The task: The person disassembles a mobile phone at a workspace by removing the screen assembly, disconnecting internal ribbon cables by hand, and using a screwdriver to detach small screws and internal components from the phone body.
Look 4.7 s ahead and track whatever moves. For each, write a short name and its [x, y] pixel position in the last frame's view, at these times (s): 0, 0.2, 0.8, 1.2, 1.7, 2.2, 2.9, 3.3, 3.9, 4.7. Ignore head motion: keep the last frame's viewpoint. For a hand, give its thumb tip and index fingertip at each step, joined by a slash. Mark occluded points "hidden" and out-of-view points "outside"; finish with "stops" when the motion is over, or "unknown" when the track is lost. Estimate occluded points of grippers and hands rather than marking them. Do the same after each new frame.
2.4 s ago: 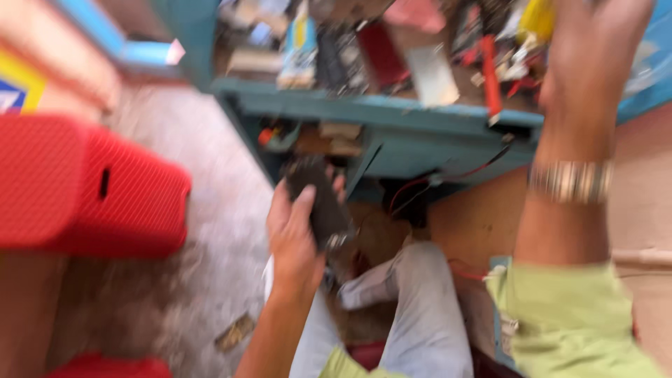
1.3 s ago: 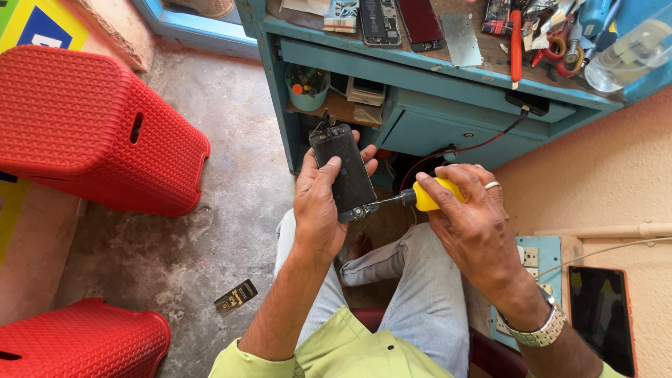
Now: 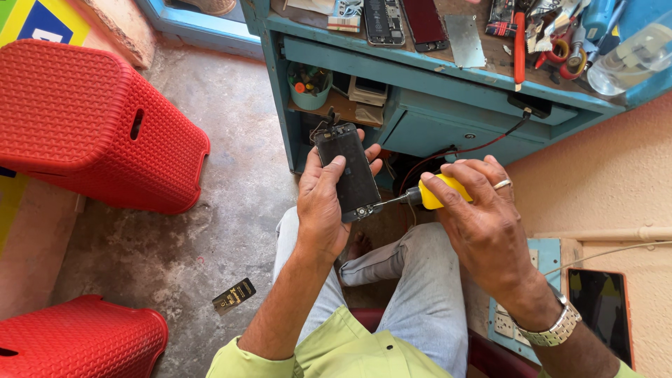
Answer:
black phone screen assembly: [348, 173] [347, 173] [347, 174] [346, 175] [345, 174] [344, 173] [340, 170] [334, 168] [329, 166] [329, 169]
yellow needle-tip bottle: [443, 191] [444, 191] [434, 190] [432, 189] [439, 190] [440, 193] [434, 201] stops
small home button flex: [363, 212] [363, 213] [363, 212] [362, 213] [361, 213] [360, 212] [360, 206] [359, 201] stops
left hand: [339, 156]/[343, 133] [339, 156]/[342, 135] [339, 157]/[341, 135] [337, 158]/[339, 136] [337, 158]/[339, 135] [335, 158]/[336, 134] [330, 155]/[329, 132] [323, 156]/[318, 129] [318, 156]/[307, 127] [318, 162]/[304, 130]
right hand: [439, 210]/[426, 176] [438, 210]/[428, 173] [431, 209]/[417, 175] [432, 205]/[412, 177] [433, 211]/[421, 176] [434, 213]/[422, 179] [424, 220]/[426, 180] [415, 223]/[422, 182] [417, 224]/[417, 185] [424, 222]/[413, 187]

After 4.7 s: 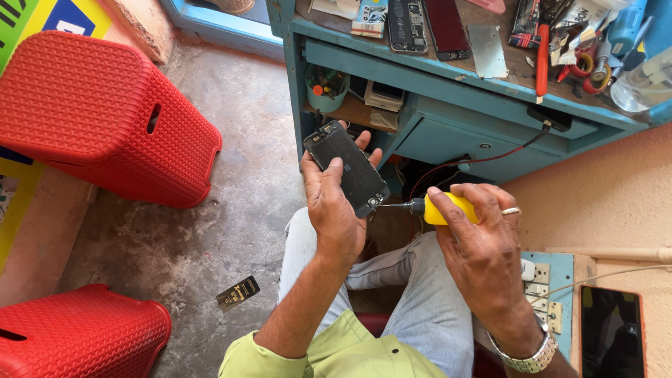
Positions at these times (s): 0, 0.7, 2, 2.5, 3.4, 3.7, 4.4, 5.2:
black phone screen assembly: [346, 169] [349, 171] [323, 177] [299, 196] [347, 153] [357, 161] [364, 184] [370, 199]
yellow needle-tip bottle: [446, 208] [448, 205] hidden outside outside hidden hidden hidden
orange utility knife: [543, 63] [543, 63] [543, 63] [543, 63] [543, 63] [543, 63] [596, 54] [476, 241]
small home button flex: [374, 202] [375, 203] hidden hidden [362, 186] [373, 194] [380, 224] [386, 241]
left hand: [337, 161]/[325, 129] [339, 160]/[330, 131] [312, 165]/[310, 139] [297, 182]/[307, 181] [336, 139]/[339, 117] [347, 147]/[350, 117] [353, 173]/[358, 141] [360, 190]/[360, 157]

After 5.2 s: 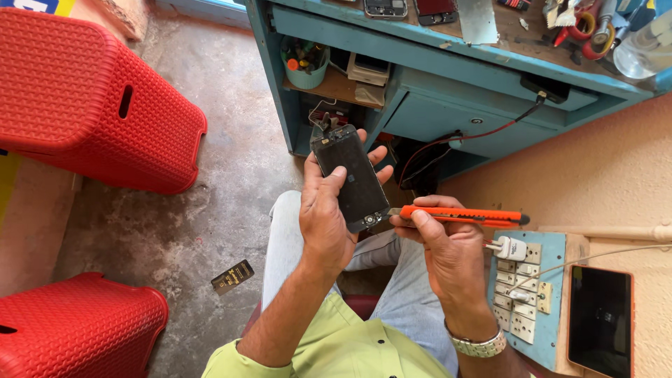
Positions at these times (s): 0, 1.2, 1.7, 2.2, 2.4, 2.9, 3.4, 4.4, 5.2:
black phone screen assembly: [351, 178] [345, 182] [338, 183] [338, 183] [337, 182] [333, 182] [340, 186] [363, 177] [373, 129]
orange utility knife: [462, 216] [441, 223] [435, 223] [434, 232] [437, 228] [421, 218] [409, 218] [436, 199] [454, 177]
small home button flex: [370, 220] [364, 222] [360, 222] [359, 223] [359, 222] [360, 218] [366, 223] [391, 201] [397, 173]
left hand: [340, 169]/[339, 134] [332, 174]/[331, 139] [327, 176]/[325, 140] [325, 175]/[324, 140] [324, 175]/[322, 140] [323, 174]/[313, 141] [328, 176]/[323, 146] [349, 188]/[311, 150] [385, 179]/[390, 164]
right hand: [420, 214]/[416, 201] [408, 221]/[400, 206] [405, 223]/[398, 208] [401, 228]/[397, 210] [405, 225]/[400, 207] [401, 220]/[387, 219] [375, 233]/[374, 229] [398, 208]/[396, 204] [399, 183]/[396, 184]

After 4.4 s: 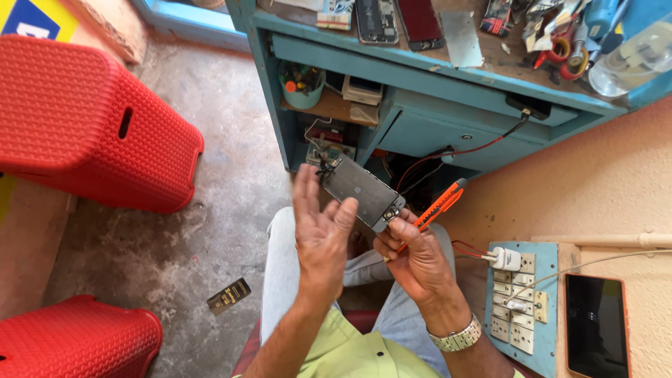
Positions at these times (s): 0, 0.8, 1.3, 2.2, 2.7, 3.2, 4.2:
black phone screen assembly: [362, 193] [373, 146] [401, 86] [447, 101] outside outside outside
orange utility knife: [433, 213] [461, 188] [494, 118] [533, 117] outside outside outside
small home button flex: [390, 215] [395, 189] [410, 145] [400, 147] [429, 107] [404, 105] [396, 108]
left hand: [349, 204]/[311, 168] [384, 195]/[387, 181] [405, 141]/[404, 139] [392, 144]/[394, 145] [422, 104]/[422, 105] [399, 98]/[390, 86] [389, 101]/[373, 84]
right hand: [396, 223]/[395, 219] [397, 198]/[394, 199] [431, 134]/[424, 139] [464, 131]/[460, 134] outside/[525, 11] outside [521, 16]/[529, 10]

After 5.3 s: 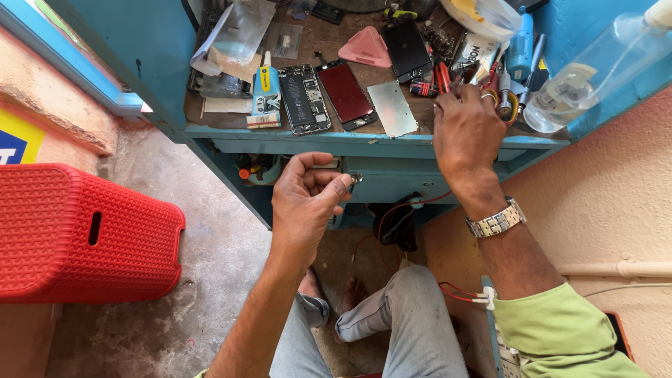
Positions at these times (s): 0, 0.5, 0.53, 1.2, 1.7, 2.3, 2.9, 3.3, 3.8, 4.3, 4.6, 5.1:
orange utility knife: [443, 80] [448, 99] stops
small home button flex: [355, 180] [349, 122] [349, 121] [353, 118] [357, 117] [354, 149] [356, 155] [354, 139] [372, 172] [374, 184] [372, 186] [365, 191]
red-backed phone screen: [345, 94] [345, 94] [345, 94] [345, 94] [345, 94] [345, 94] [341, 91] [354, 75] [360, 128] [356, 144] [354, 148] [351, 152]
left hand: [346, 177]/[330, 159] [343, 120]/[329, 104] [344, 117]/[330, 102] [346, 111]/[331, 93] [348, 107]/[327, 83] [345, 144]/[329, 121] [350, 151]/[335, 117] [347, 137]/[327, 113] [362, 165]/[328, 122] [360, 180]/[316, 127] [356, 184]/[307, 122] [352, 184]/[321, 149]
right hand: [437, 109]/[440, 101] [407, 127]/[413, 116] [403, 131]/[409, 119] [380, 128]/[379, 112] [376, 116]/[371, 94] [362, 92]/[373, 96] [347, 94]/[362, 97] [368, 73]/[377, 91] [378, 127]/[377, 142] [375, 139]/[372, 151] [374, 142]/[373, 156] [374, 148]/[373, 161]

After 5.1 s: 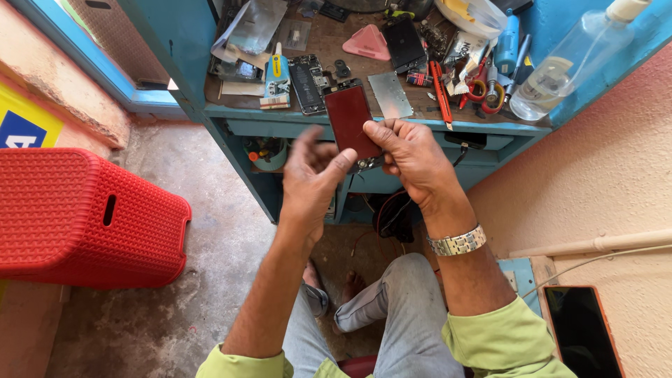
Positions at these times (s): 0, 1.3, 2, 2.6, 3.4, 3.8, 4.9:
small home button flex: [363, 164] [365, 183] [358, 198] [362, 208] [352, 220] [332, 227] [325, 230]
red-backed phone screen: [352, 124] [349, 146] [343, 161] [347, 168] [339, 185] [319, 192] [317, 192]
left hand: [351, 155]/[325, 126] [358, 178]/[353, 167] [346, 182]/[345, 174] [357, 200]/[346, 177] [336, 201]/[335, 187] [309, 190]/[323, 169] [305, 192]/[320, 172]
right hand: [372, 125]/[371, 137] [366, 148]/[369, 158] [366, 178]/[362, 172] [367, 197]/[364, 178] [365, 207]/[357, 198] [360, 193]/[363, 183] [481, 90]/[481, 91]

